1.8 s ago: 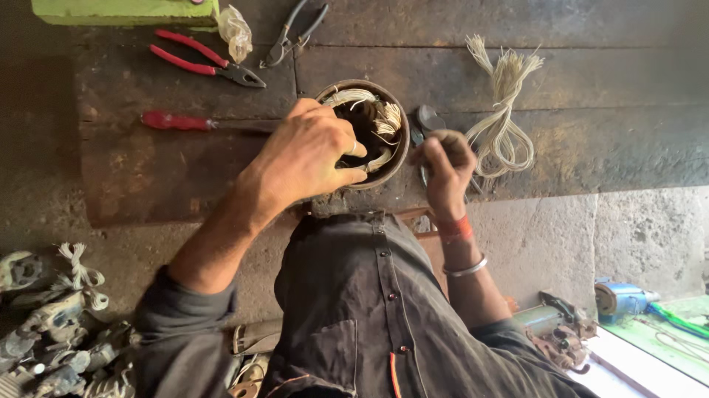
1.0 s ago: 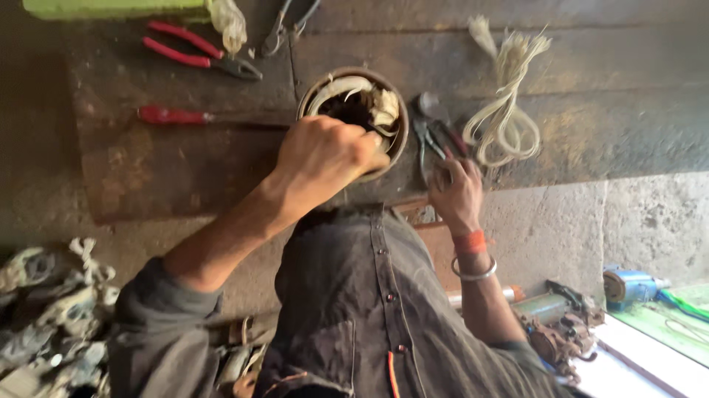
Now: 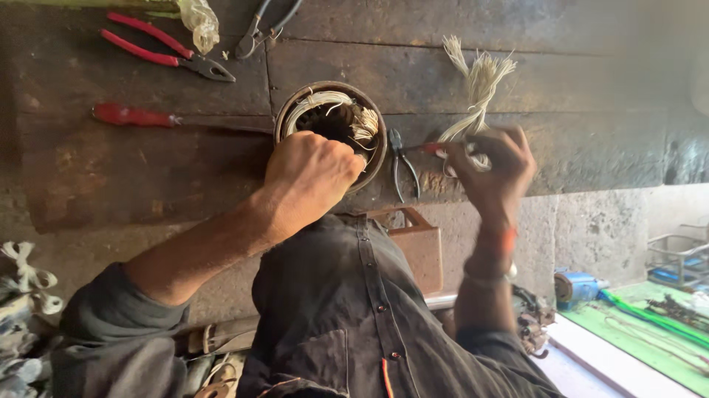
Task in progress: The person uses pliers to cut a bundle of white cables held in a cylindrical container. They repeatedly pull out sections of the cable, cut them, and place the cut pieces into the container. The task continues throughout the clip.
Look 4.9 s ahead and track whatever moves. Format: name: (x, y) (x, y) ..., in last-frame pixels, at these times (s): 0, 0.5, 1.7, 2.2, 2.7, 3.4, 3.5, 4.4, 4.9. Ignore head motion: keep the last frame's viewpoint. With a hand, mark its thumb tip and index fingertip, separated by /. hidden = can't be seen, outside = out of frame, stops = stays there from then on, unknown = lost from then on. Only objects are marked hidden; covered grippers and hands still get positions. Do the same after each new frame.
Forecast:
cylindrical metal housing with white cable windings: (330, 135) (326, 139) (323, 142) (323, 142) (323, 142) (323, 142) (323, 142) (323, 142) (311, 140)
large red-handled cable cutter: (427, 148) (412, 168) (216, 218) hidden (336, 213) (369, 288) (365, 280) (368, 248) (347, 185)
left hand: (345, 166)/(344, 172) (345, 178)/(354, 155) (321, 155)/(310, 39) (367, 293)/(341, 109) (350, 254)/(311, 163) (373, 215)/(350, 168) (376, 208)/(357, 177) (391, 226)/(357, 209) (334, 192)/(261, 117)
right hand: (451, 145)/(467, 140) (580, 195)/(514, 194) (364, 257)/(376, 254) (401, 298)/(389, 276) (385, 328)/(367, 295) (373, 330)/(319, 257) (373, 326)/(324, 277) (382, 389)/(386, 321) (388, 291)/(402, 287)

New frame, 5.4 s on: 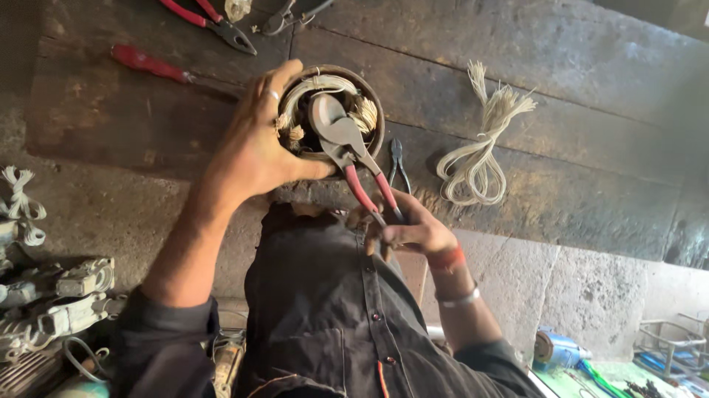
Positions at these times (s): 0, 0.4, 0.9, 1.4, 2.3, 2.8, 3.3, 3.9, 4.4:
cylindrical metal housing with white cable windings: (329, 122) (330, 123) (340, 133) (351, 133) (347, 117) (344, 124) (344, 125) (337, 129) (347, 119)
large red-handled cable cutter: (354, 155) (441, 181) (427, 165) (441, 144) stops
left hand: (328, 171)/(292, 57) (328, 170)/(352, 72) (316, 134)/(312, 120) (351, 194)/(353, 121) (362, 164)/(341, 144) (340, 161)/(332, 152) (335, 173)/(328, 162) (330, 174)/(306, 168) (218, 175)/(202, 117)
right hand: (388, 236)/(364, 200) (408, 219)/(433, 230) (415, 200)/(424, 201) (368, 178)/(382, 162) (408, 182)/(412, 171) (362, 164)/(363, 146) (364, 167)/(369, 140) (360, 170)/(363, 152) (381, 166)/(388, 146)

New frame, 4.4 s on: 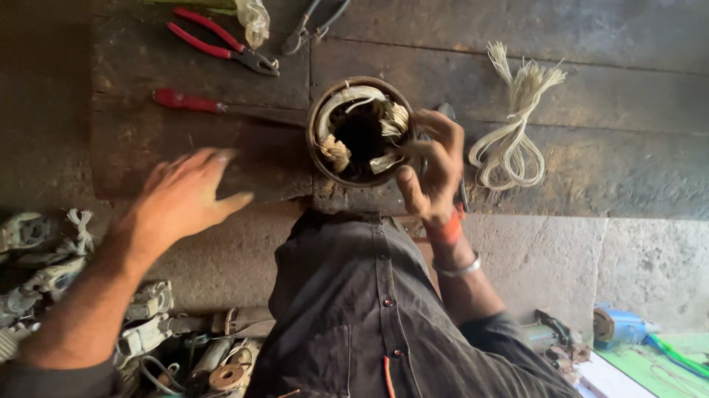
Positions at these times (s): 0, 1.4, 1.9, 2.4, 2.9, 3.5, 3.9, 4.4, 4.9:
cylindrical metal housing with white cable windings: (360, 132) (368, 150) (372, 152) (374, 162) (372, 132) (347, 145) (353, 148) (359, 142) (355, 149)
left hand: (251, 199)/(230, 149) (321, 169)/(324, 165) (360, 198)/(331, 175) (342, 157)/(315, 167) (304, 163)/(290, 95) (367, 188)/(334, 149) (368, 187)/(341, 151) (370, 197)/(338, 162) (365, 185)/(340, 160)
right hand: (398, 171)/(402, 151) (333, 189)/(353, 176) (345, 192)/(363, 191) (352, 188)/(374, 196) (338, 178)/(357, 167) (343, 179)/(371, 174) (353, 197)/(369, 172) (358, 195)/(382, 178) (396, 190)/(399, 180)

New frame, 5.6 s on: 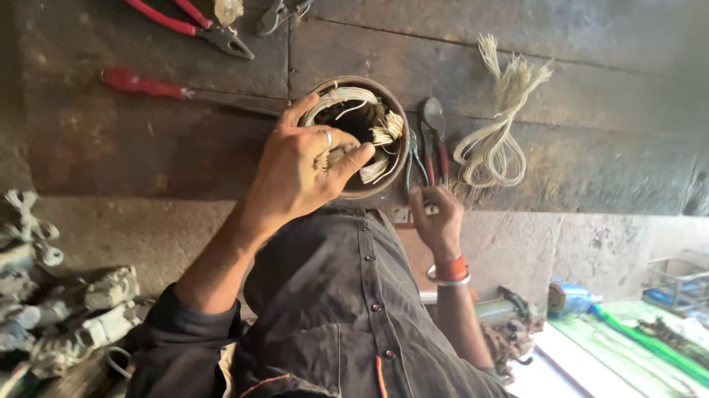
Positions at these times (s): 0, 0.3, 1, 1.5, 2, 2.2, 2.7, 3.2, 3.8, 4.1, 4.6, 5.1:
small dark metal side cutters: (413, 155) (413, 155) (413, 155) (395, 192) (424, 213) (374, 215) (369, 196) (366, 198) (372, 201) (364, 200) (366, 199) (370, 199)
left hand: (365, 150)/(354, 147) (349, 172)/(354, 166) (357, 174)/(350, 167) (361, 173)/(359, 152) (357, 157)/(353, 146) (355, 172)/(364, 156) (351, 168)/(362, 154) (351, 170)/(362, 156) (348, 168)/(362, 159) (347, 170)/(361, 160) (348, 171)/(361, 161) (350, 176)/(357, 162)
right hand: (415, 192)/(418, 196) (418, 188)/(427, 185) (405, 191)/(413, 188) (389, 219)/(397, 206) (410, 270)/(392, 235) (385, 285)/(350, 242) (385, 264)/(347, 233) (381, 270)/(341, 233) (387, 254)/(366, 249) (367, 244)/(361, 249) (331, 254)/(352, 230) (331, 236)/(351, 228)

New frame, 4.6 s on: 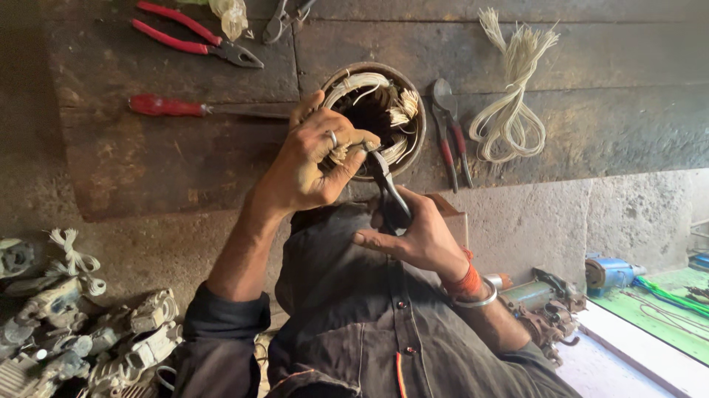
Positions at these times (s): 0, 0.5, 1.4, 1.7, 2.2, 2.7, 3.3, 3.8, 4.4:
cylindrical metal housing with white cable windings: (368, 122) (369, 124) (366, 118) (365, 120) (365, 121) (366, 128) (368, 131) (362, 136) (360, 138)
small dark metal side cutters: (384, 182) (388, 185) (435, 191) (373, 191) (378, 186) (382, 189) (478, 229) (424, 199) (437, 145)
left hand: (362, 155)/(374, 143) (365, 159)/(370, 145) (361, 153)/(366, 139) (357, 151)/(366, 138) (360, 152)/(368, 143) (361, 155)/(368, 142) (369, 166)/(367, 154) (369, 168)/(339, 182) (379, 195)/(365, 156)
right hand: (358, 240)/(375, 214) (355, 224)/(374, 214) (440, 270)/(400, 217) (404, 258)/(354, 217) (426, 252)/(371, 223) (418, 240)/(389, 232) (427, 216)/(424, 193) (431, 218)/(419, 208) (426, 173)/(436, 164)

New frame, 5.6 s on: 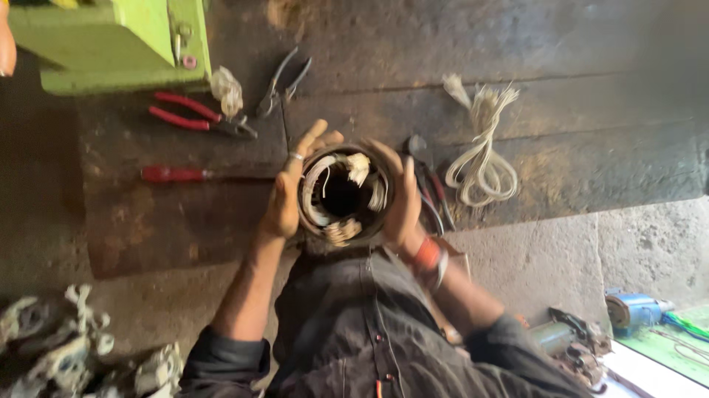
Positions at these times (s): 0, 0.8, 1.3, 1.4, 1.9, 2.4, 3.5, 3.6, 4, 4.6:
cylindrical metal housing with white cable windings: (345, 193) (358, 155) stops
small dark metal side cutters: (432, 210) (432, 210) (432, 210) (432, 210) (391, 201) (411, 201) (390, 228) (385, 229) (397, 197) (405, 193)
left hand: (277, 176)/(322, 121) (358, 197)/(342, 164) (324, 212)/(319, 209) (319, 215)/(315, 212) (366, 205)/(357, 191) (369, 199)/(366, 196) (371, 187)/(364, 182) (371, 188)/(364, 183) (374, 189)/(370, 185) (377, 192)/(376, 184)
right hand: (410, 159)/(369, 142) (425, 155)/(418, 154) (417, 211)/(429, 198) (408, 211)/(415, 204) (383, 231)/(400, 222) (416, 221)/(412, 220) (418, 295)/(367, 248) (419, 290)/(370, 245) (426, 285)/(376, 242) (377, 266)/(377, 251)

